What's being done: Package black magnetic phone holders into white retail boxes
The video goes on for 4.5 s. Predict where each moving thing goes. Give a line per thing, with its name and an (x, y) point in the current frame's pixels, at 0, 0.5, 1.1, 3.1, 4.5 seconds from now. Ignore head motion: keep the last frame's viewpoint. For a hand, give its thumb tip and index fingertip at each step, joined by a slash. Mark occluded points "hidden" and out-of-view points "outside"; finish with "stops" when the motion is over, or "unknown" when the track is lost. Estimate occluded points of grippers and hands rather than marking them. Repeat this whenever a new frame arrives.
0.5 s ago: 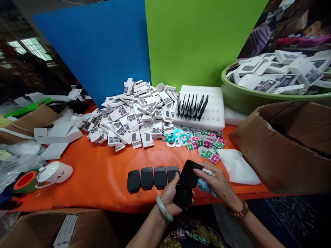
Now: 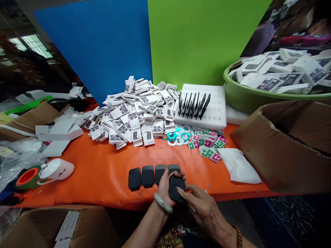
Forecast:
black folding magnetic phone holder: (177, 189) (192, 173) (187, 173) (189, 172) hidden
black folding magnetic phone holder: (203, 110) (203, 110) (203, 110) (209, 126) (173, 164)
light blue cleaning cloth: (190, 204) (205, 190) (203, 191) (242, 130) (168, 169)
left hand: (169, 167)/(175, 175) (172, 171)/(171, 171) (179, 189)/(178, 169) (195, 121)/(200, 128) (170, 162)/(173, 164)
right hand: (190, 198)/(177, 189) (197, 169)/(195, 166) (191, 170)/(188, 164) (227, 110)/(223, 105) (171, 176)/(165, 174)

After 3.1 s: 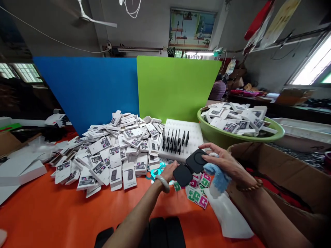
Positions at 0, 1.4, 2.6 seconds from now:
black folding magnetic phone holder: (190, 169) (155, 225) (157, 245)
light blue cleaning cloth: (218, 176) (149, 235) (153, 234)
left hand: (178, 160)/(184, 167) (152, 219)/(154, 224) (154, 228)/(162, 227)
right hand: (202, 155)/(199, 148) (152, 246)/(143, 244) (155, 228)/(150, 226)

